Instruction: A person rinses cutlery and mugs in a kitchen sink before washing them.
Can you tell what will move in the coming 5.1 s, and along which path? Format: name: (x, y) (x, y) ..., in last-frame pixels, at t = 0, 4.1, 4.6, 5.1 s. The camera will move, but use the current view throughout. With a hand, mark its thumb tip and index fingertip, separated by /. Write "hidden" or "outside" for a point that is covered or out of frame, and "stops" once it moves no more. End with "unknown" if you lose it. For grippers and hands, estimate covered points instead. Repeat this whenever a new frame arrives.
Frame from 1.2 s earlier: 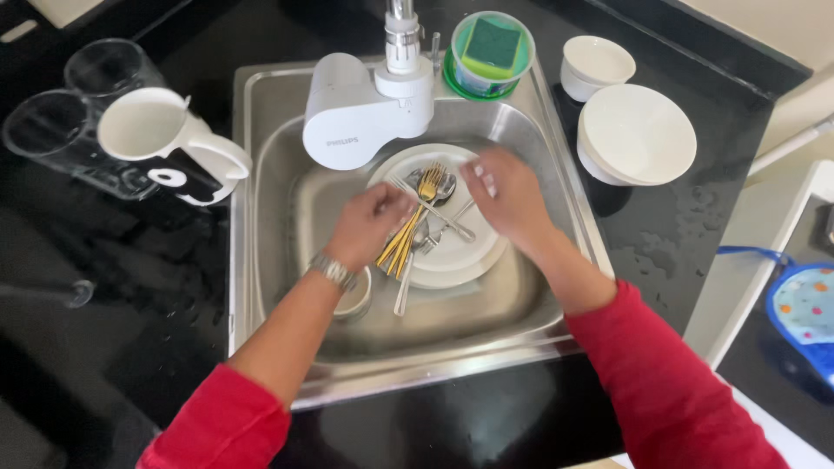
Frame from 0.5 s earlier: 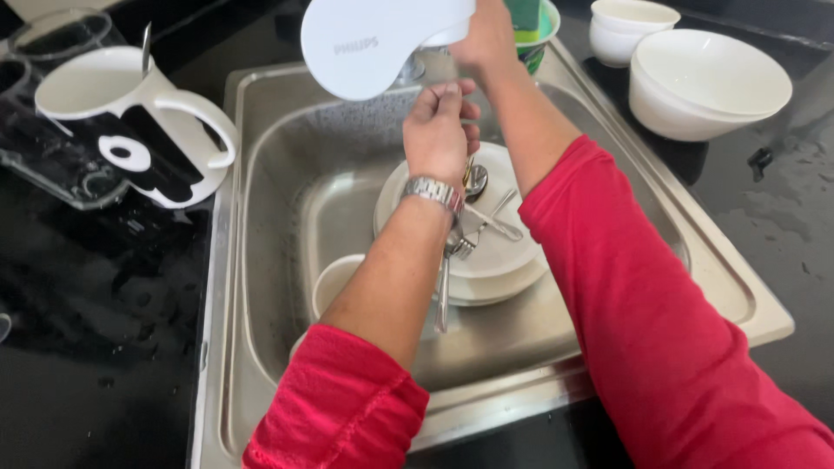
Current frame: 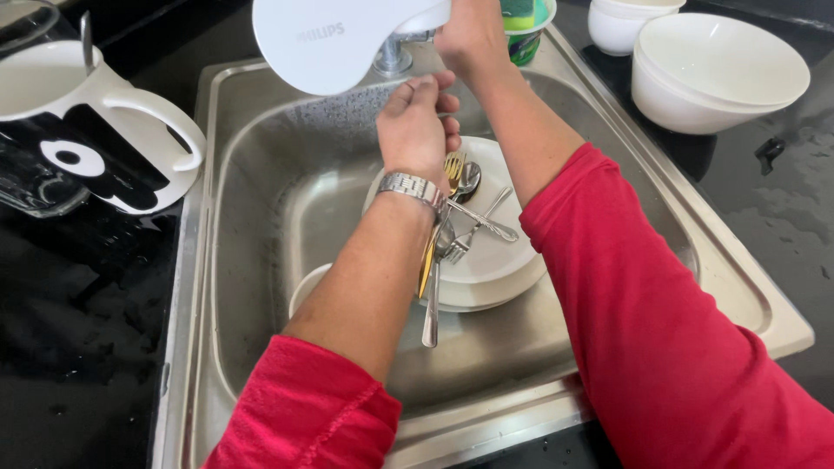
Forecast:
left hand: (429, 84)/(451, 79) (426, 68)/(437, 90) (421, 67)/(439, 98) (434, 60)/(438, 92)

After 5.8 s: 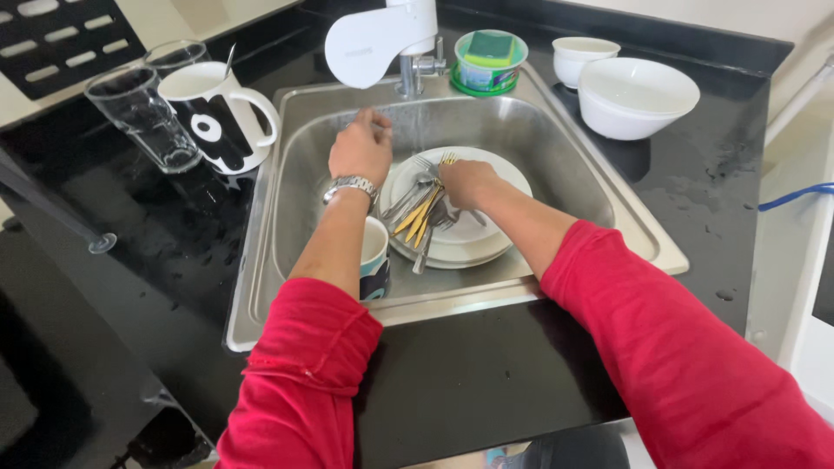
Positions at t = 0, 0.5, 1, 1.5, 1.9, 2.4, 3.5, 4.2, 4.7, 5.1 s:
silver fork: (446, 184) (417, 192) (410, 184) (419, 180) (426, 171) (425, 166) (425, 168) (422, 167) (418, 158) (426, 164)
left hand: (386, 135)/(386, 129) (416, 140)/(405, 138) (418, 122)/(414, 119) (422, 125)/(422, 117) (420, 120)/(418, 122) (414, 116)/(416, 113) (426, 129)/(425, 123) (418, 115)/(421, 113) (418, 114)/(422, 114) (418, 110)/(425, 108)
right hand: (452, 194)/(448, 178) (411, 181)/(416, 179) (410, 163)/(409, 167) (419, 153)/(418, 151) (421, 148)/(418, 156) (419, 153)/(413, 162) (426, 151)/(414, 160) (421, 157)/(411, 163) (418, 159)/(407, 166) (420, 151)/(410, 166)

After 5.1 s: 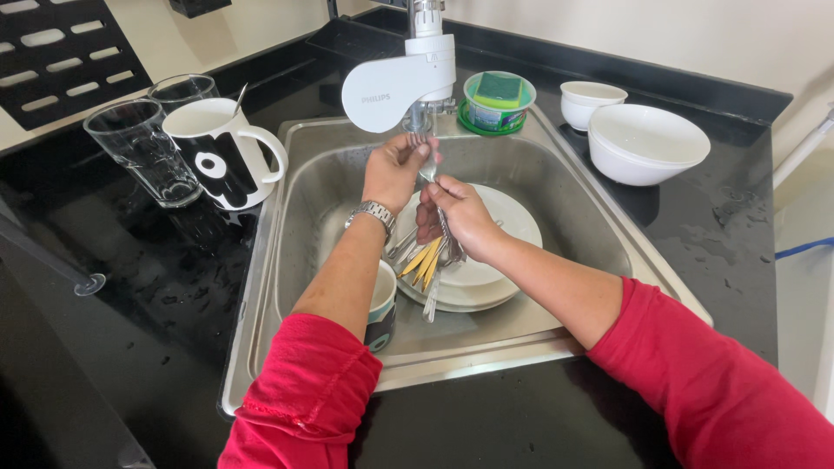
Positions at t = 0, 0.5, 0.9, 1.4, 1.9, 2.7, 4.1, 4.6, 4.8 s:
silver fork: (437, 198) (439, 174) (445, 190) (440, 194) (438, 195) (436, 192) (434, 199) (434, 192) (435, 193)
left hand: (428, 145)/(434, 142) (422, 138)/(428, 145) (441, 165)/(435, 160) (437, 156)/(436, 163) (416, 140)/(425, 135) (425, 146)/(432, 137) (427, 149)/(429, 144) (436, 146)/(446, 131) (435, 148)/(444, 137)
right hand: (429, 184)/(418, 198) (445, 182)/(433, 181) (443, 181)/(433, 185) (437, 186)/(426, 188) (435, 187)/(420, 191) (438, 178)/(421, 187) stops

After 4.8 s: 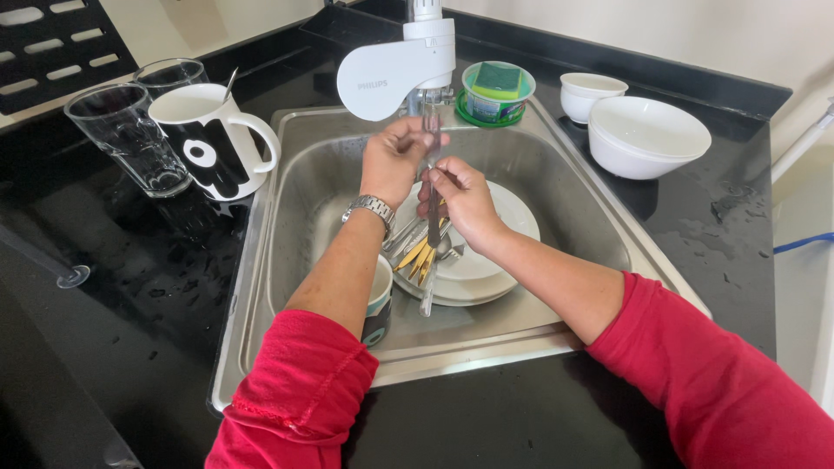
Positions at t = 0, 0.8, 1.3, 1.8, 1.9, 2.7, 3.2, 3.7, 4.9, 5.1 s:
silver fork: (433, 186) (435, 165) (393, 167) (384, 183) (370, 184) (132, 67) (155, 89) (172, 107) stops
gold fork: hidden hidden (436, 240) (436, 240) (436, 240) (436, 240) (436, 240) (436, 240) (441, 190) (438, 197)
left hand: (433, 140)/(442, 128) (436, 153)/(444, 147) (365, 170)/(356, 162) (406, 189)/(406, 175) (398, 188)/(397, 181) (119, 70)/(128, 53) (205, 112)/(149, 71) (437, 197)/(436, 194) (438, 172)/(410, 150) (429, 154)/(424, 155)
right hand: (432, 172)/(422, 177) (429, 181)/(419, 179) (432, 168)/(428, 160) (420, 173)/(418, 160) (414, 175)/(417, 156) (418, 200)/(401, 153) (432, 192)/(410, 161) (454, 175)/(453, 169) (440, 204)/(430, 198) (441, 214)/(430, 213)

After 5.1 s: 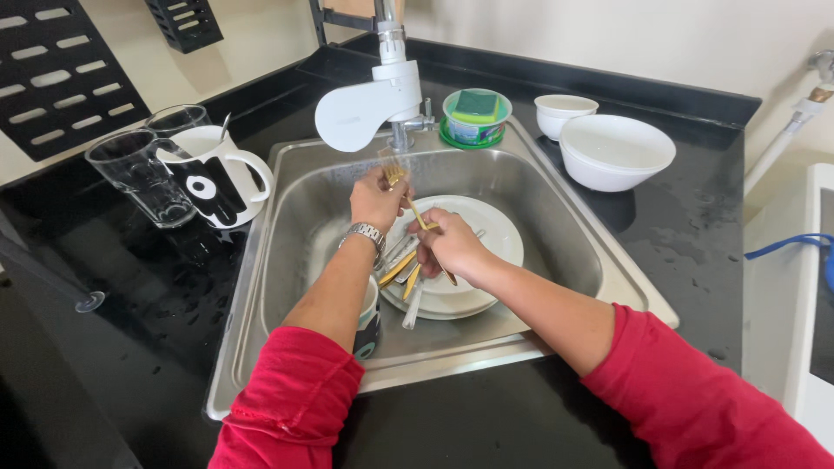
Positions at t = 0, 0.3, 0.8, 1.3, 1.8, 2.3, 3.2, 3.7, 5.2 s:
gold fork: (417, 218) (420, 224) (428, 221) (433, 197) (434, 202) (432, 206) (433, 212) (427, 215) (422, 218)
left hand: (408, 178)/(406, 180) (413, 161)/(421, 171) (403, 153)/(414, 156) (392, 153)/(410, 153) (412, 158)/(414, 158) (401, 153)/(410, 160) (411, 162)/(417, 163) (409, 171)/(407, 166) (412, 162)/(420, 150)
right hand: (421, 233)/(412, 232) (417, 235)/(409, 235) (425, 219)/(415, 224) (444, 204)/(428, 211) (435, 208)/(424, 209) (434, 208)/(418, 210) (429, 209)/(421, 212) (428, 218)/(422, 223) (425, 234)/(417, 239)

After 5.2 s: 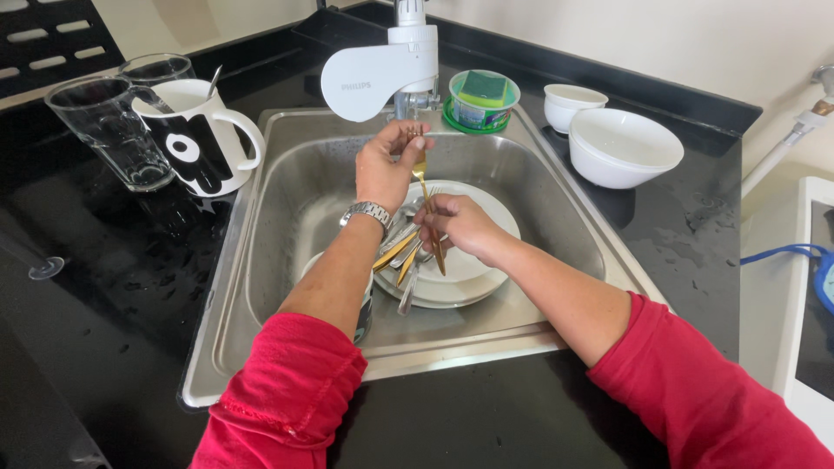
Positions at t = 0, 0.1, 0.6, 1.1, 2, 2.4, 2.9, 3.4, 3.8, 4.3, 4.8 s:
gold fork: (426, 201) (427, 197) (429, 196) (427, 177) (389, 158) (360, 163) (152, 90) (109, 40) (130, 67) (144, 94) (144, 94)
left hand: (419, 140)/(429, 129) (418, 140)/(431, 130) (418, 140)/(430, 131) (378, 155)/(383, 145) (365, 184)/(371, 174) (358, 181)/(360, 174) (152, 86)/(143, 77) (84, 18)/(83, 0) (154, 74)/(138, 67) (224, 144)/(217, 134) (427, 183)/(429, 190)
right hand: (426, 218)/(417, 223) (426, 219)/(417, 223) (428, 217)/(419, 220) (461, 194)/(460, 195) (404, 124)/(392, 135) (390, 117)/(382, 140) (395, 161)/(391, 159) (405, 185)/(399, 168) (401, 194)/(386, 163) (450, 164)/(442, 159) (480, 163)/(474, 159)

